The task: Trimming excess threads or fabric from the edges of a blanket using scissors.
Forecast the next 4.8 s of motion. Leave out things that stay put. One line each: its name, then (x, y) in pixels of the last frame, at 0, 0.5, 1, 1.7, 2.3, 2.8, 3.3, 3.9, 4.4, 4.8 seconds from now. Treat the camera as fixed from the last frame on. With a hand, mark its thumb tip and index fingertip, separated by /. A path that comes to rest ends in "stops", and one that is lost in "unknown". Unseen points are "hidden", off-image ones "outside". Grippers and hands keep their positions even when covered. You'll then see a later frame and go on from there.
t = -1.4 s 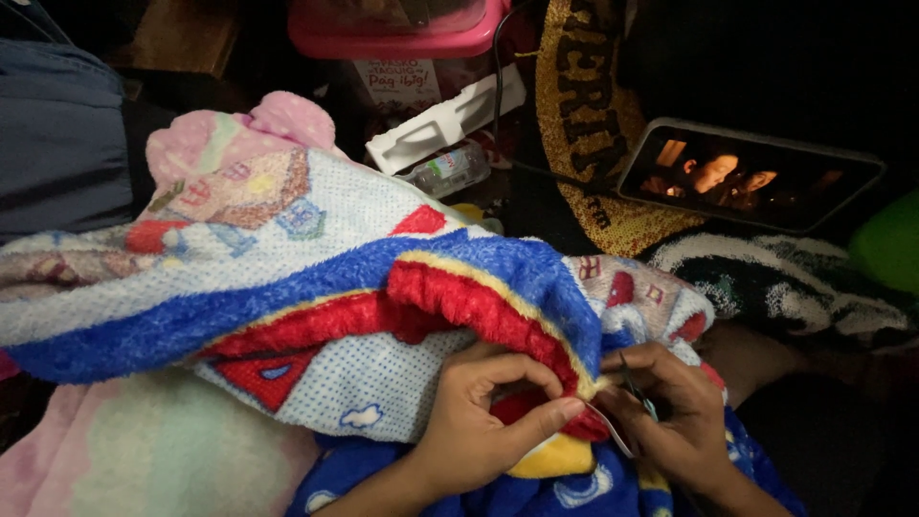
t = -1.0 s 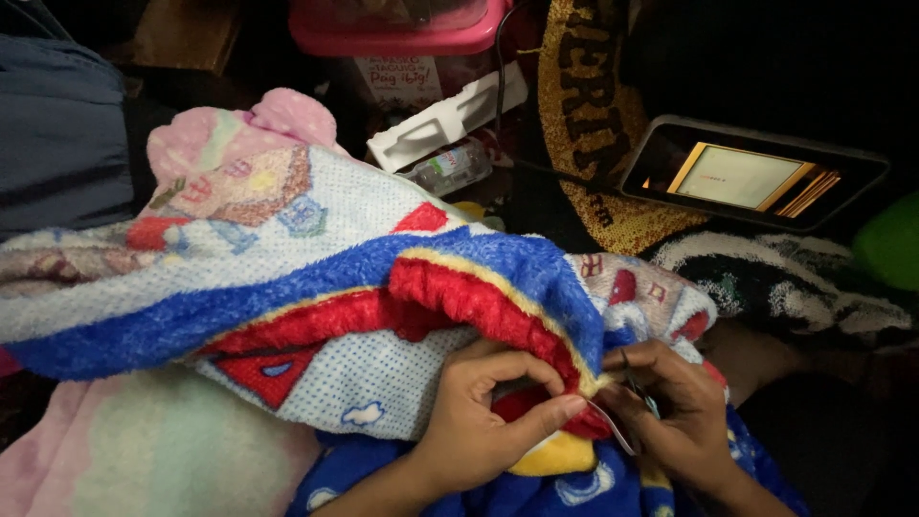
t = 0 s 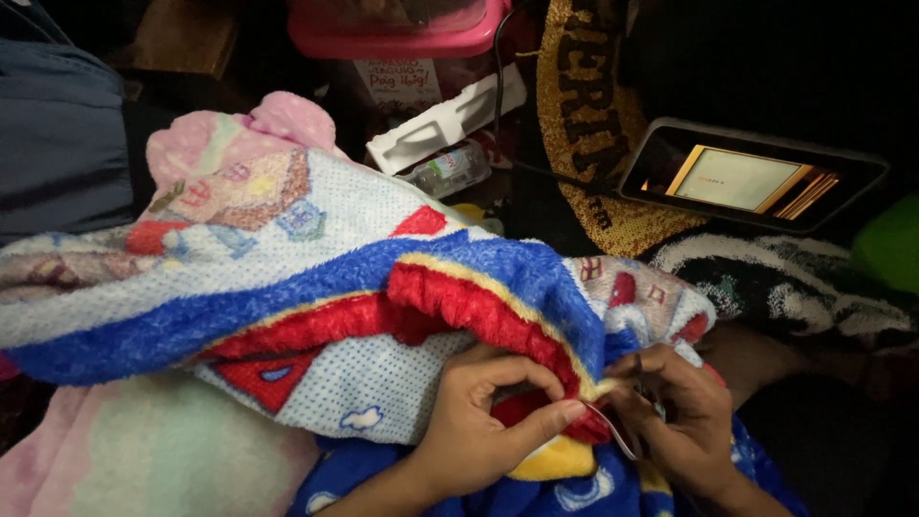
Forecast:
small thread snips: (650, 399) (652, 401) (655, 401) (642, 423) (637, 413) (631, 408) (619, 407) (617, 408) (619, 406) (617, 400)
left hand: (582, 403)/(563, 405) (583, 404)/(564, 405) (582, 406)/(563, 407) (575, 397)/(559, 395) (572, 391)/(554, 386) (568, 384)/(554, 384) (562, 382)/(552, 381) (564, 381)/(554, 380) (568, 383)/(555, 381) (571, 388)/(559, 383)
right hand: (614, 387)/(610, 377) (611, 389)/(607, 373) (617, 389)/(612, 378) (638, 440)/(597, 392) (634, 428)/(602, 377) (634, 417)/(602, 362) (621, 416)/(599, 376) (599, 421)/(592, 367) (606, 416)/(593, 366) (602, 406)/(592, 364)

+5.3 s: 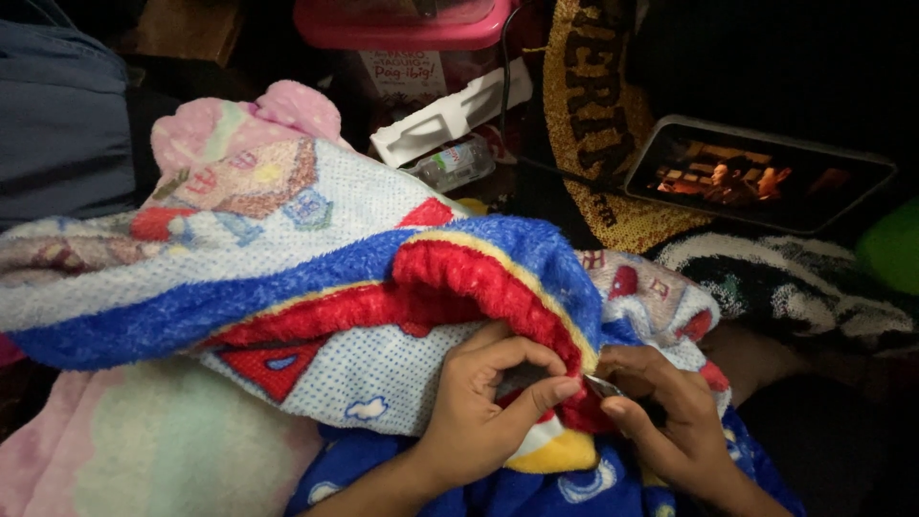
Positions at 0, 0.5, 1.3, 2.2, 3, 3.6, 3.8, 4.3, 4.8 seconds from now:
white, blue and red patterned fleece blanket: (382, 281) (382, 280) (380, 282) (255, 390) (355, 294) (363, 290) stops
small thread snips: (622, 396) (656, 414) (646, 425) (538, 427) (597, 415) (600, 407) (599, 404) stops
left hand: (574, 380)/(564, 379) (600, 417)/(587, 417) (590, 408)/(569, 393) (484, 437)/(465, 436) (540, 382)/(531, 384) (548, 384)/(540, 380) (547, 384)/(540, 380) (552, 389)/(545, 384) (554, 393)/(547, 386)
right hand: (608, 399)/(597, 360) (605, 419)/(628, 381) (612, 418)/(613, 405) (500, 441)/(500, 415) (609, 430)/(572, 387) (598, 422)/(581, 383) (600, 423)/(584, 382) (604, 418)/(585, 381) (596, 409)/(591, 384)

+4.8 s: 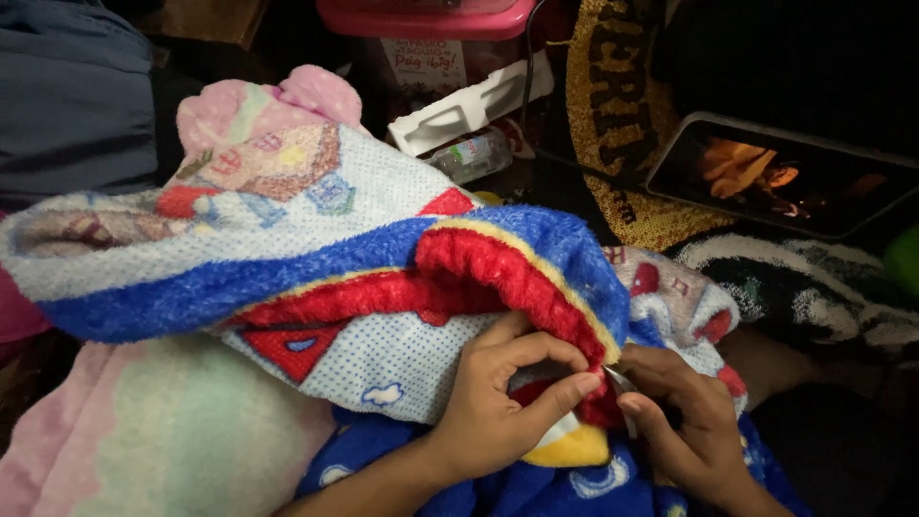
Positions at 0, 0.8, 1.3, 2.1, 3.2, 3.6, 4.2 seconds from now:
small thread snips: (632, 389) (679, 419) (665, 431) (674, 425) (670, 430) (671, 414) (662, 402)
left hand: (595, 378)/(587, 371) (620, 418)/(604, 409) (620, 414)/(588, 391) (626, 416)/(609, 414) (618, 415)/(599, 411) (621, 406)/(607, 410) (613, 400)/(593, 395)
right hand: (627, 399)/(622, 375) (644, 412)/(653, 395) (636, 426)/(635, 405) (629, 416)/(642, 396) (636, 421)/(628, 403) (624, 402)/(632, 395) (624, 388)/(633, 354)

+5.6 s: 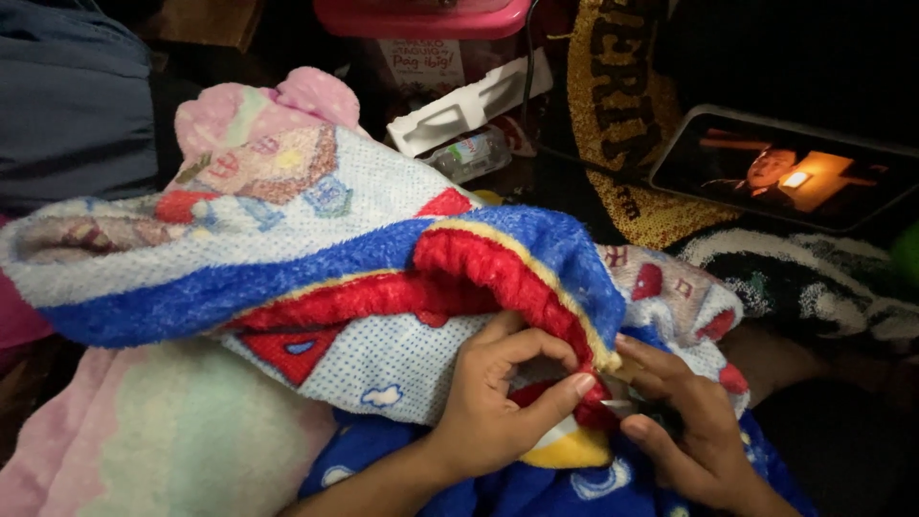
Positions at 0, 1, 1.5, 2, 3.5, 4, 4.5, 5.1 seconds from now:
small thread snips: (638, 405) (635, 400) (639, 408) (638, 404) (637, 401) (640, 398) (680, 419) (676, 418)
left hand: (588, 378)/(575, 368) (596, 380)/(580, 372) (591, 383)/(578, 372) (595, 383)/(581, 372) (601, 391)/(584, 378) (599, 388)/(586, 377) (596, 392)/(588, 380) (613, 409)/(597, 400)
right hand: (631, 424)/(622, 367) (631, 417)/(627, 356) (635, 427)/(630, 384) (627, 420)/(629, 350) (627, 406)/(621, 352) (631, 401)/(610, 365) (629, 426)/(638, 360) (627, 401)/(632, 391)

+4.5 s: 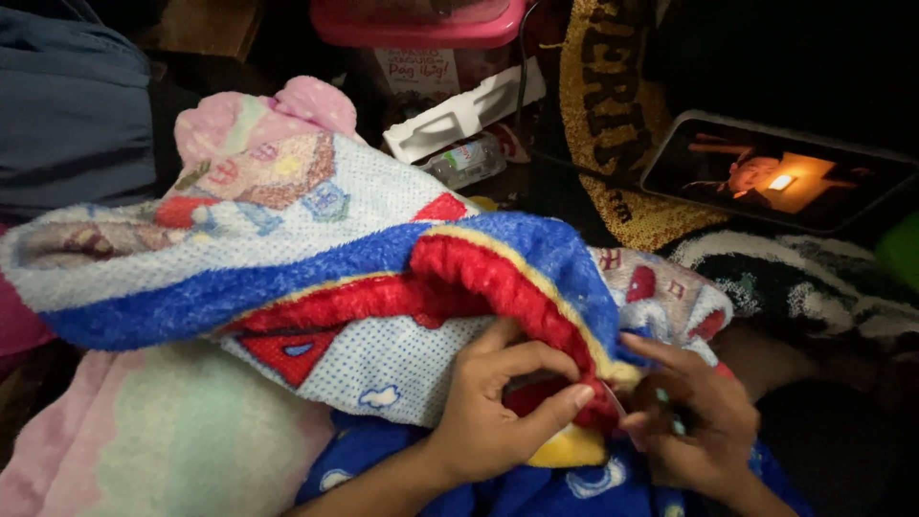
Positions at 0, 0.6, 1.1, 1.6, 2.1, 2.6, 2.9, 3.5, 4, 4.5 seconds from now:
small thread snips: (671, 415) (667, 414) (679, 428) (634, 402) (631, 400) (631, 395) (626, 392) (640, 397) (665, 431) (657, 415)
left hand: (588, 388)/(580, 376) (605, 404)/(590, 396) (584, 374)/(577, 371) (575, 363)/(570, 370) (580, 366)/(571, 374) (584, 374)/(575, 371) (586, 377)/(577, 374) (583, 378)/(575, 375) (625, 452)/(590, 418) (603, 404)/(587, 403)
right hand: (622, 422)/(629, 358) (619, 398)/(624, 388) (692, 452)/(627, 397) (623, 418)/(604, 367) (621, 416)/(607, 362) (625, 409)/(610, 369) (618, 399)/(607, 367) (642, 409)/(613, 366) (612, 416)/(630, 400) (617, 401)/(625, 387)

